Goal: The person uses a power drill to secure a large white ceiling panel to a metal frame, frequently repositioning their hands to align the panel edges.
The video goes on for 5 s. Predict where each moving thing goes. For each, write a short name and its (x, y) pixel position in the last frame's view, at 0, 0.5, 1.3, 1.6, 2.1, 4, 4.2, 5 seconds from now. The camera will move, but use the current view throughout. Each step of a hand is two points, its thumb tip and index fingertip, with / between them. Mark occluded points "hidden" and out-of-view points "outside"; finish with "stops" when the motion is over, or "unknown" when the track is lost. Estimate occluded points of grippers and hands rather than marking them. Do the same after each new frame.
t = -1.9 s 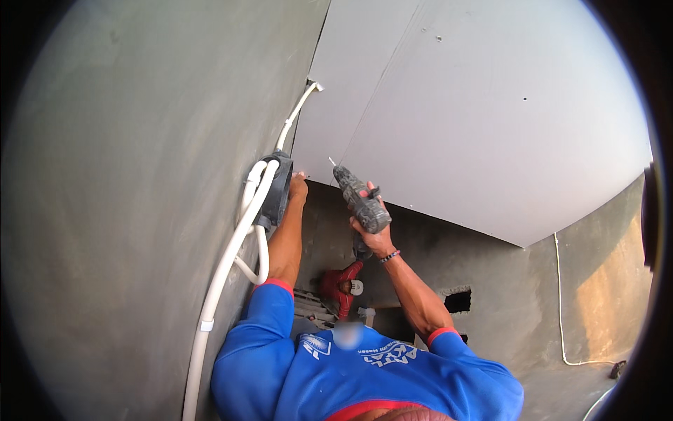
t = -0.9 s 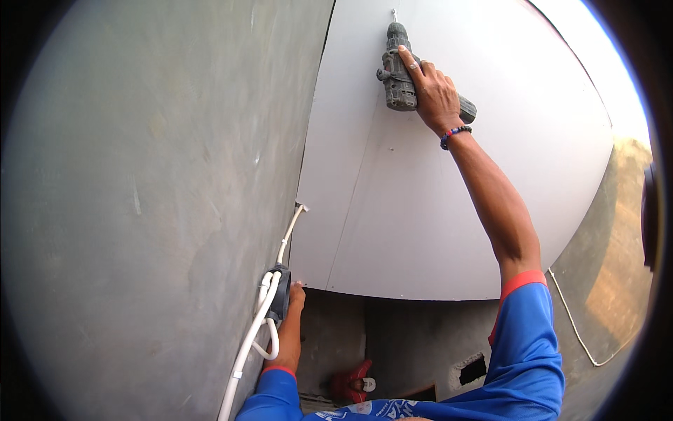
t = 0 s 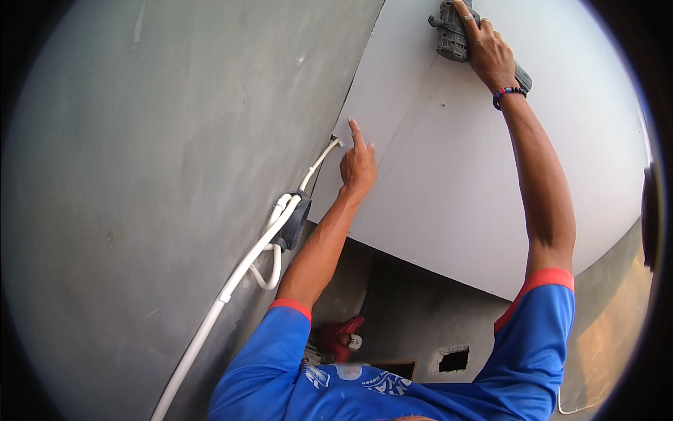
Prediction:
gray cordless power drill: (461, 37) (455, 42) (455, 51) (453, 38) (449, 37) (447, 36) (448, 36) (442, 33)
left hand: (370, 151)/(348, 124) (353, 146)/(342, 120) (358, 120)/(346, 86) (366, 108)/(354, 74) (371, 96)/(360, 78) (392, 24)/outside (386, 27)/outside outside
right hand: (467, 42)/outside (470, 37)/(459, 2) (466, 37)/outside (466, 39)/(454, 0) (466, 37)/outside (461, 29)/(441, 2) stops

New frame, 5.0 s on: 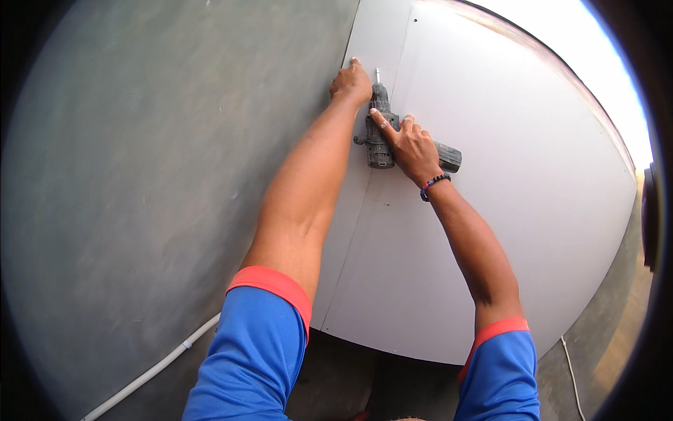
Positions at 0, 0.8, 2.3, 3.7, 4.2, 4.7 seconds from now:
gray cordless power drill: (386, 138) (393, 140) (391, 142) (387, 140) (392, 146) (397, 147)
left hand: (359, 80)/(353, 59) (364, 41)/(360, 17) (372, 34)/(372, 13) (371, 79)/(362, 67) (377, 98)/(354, 78) (321, 294)/(304, 282)

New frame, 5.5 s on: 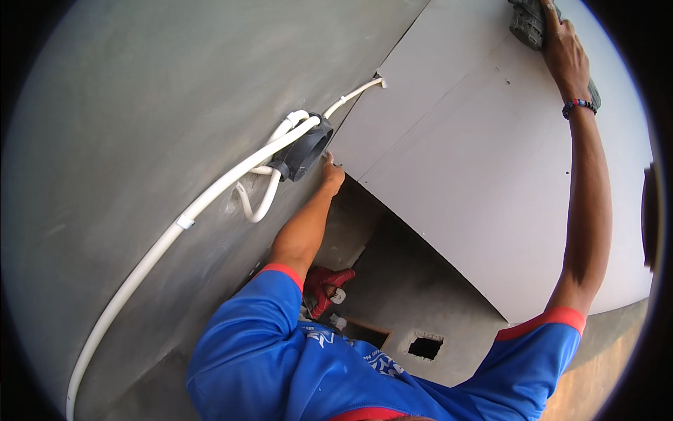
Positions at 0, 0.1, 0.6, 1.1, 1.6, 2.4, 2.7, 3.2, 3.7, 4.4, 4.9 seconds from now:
gray cordless power drill: (533, 25) (532, 21) (524, 5) (550, 17) (579, 87) (567, 87) (569, 88) (568, 88) (561, 88) stops
left hand: (334, 170)/(323, 155) (336, 172)/(325, 155) (360, 170)/(371, 175) (305, 204)/(310, 199) (299, 193)/(306, 191) (316, 232)/(323, 234) (321, 233)/(330, 231) (402, 119)/(407, 130) (455, 8)/(466, 16) (466, 11)/(467, 18) (470, 17)/(471, 17)

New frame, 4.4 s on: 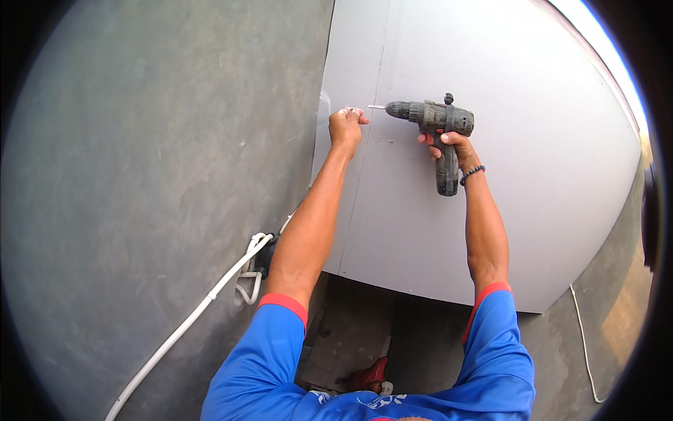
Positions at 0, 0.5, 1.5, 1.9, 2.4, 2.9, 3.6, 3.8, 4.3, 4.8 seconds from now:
gray cordless power drill: (441, 122) (439, 124) (439, 124) (439, 125) (439, 126) (438, 126) (437, 124) (438, 123) (408, 168) (387, 173)
small black screw: hidden (362, 112) (361, 117) (360, 117) (361, 120) (361, 121) (359, 112) (361, 111) (353, 120) (348, 125)
left hand: (358, 111)/(362, 115) (361, 115)/(363, 113) (362, 119)/(366, 121) (358, 119)/(363, 118) (361, 121)/(363, 120) (362, 121)/(366, 119) (333, 149)/(321, 133) (334, 153)/(323, 132) (336, 148)/(324, 126) (336, 149)/(325, 126)
right hand: (444, 137)/(425, 129) (442, 138)/(424, 130) (443, 140)/(426, 132) (442, 140)/(426, 133) (443, 142)/(425, 133) (443, 141)/(425, 133) (443, 139)/(425, 131) (442, 138)/(426, 131) (399, 185)/(405, 140) (383, 190)/(387, 139)

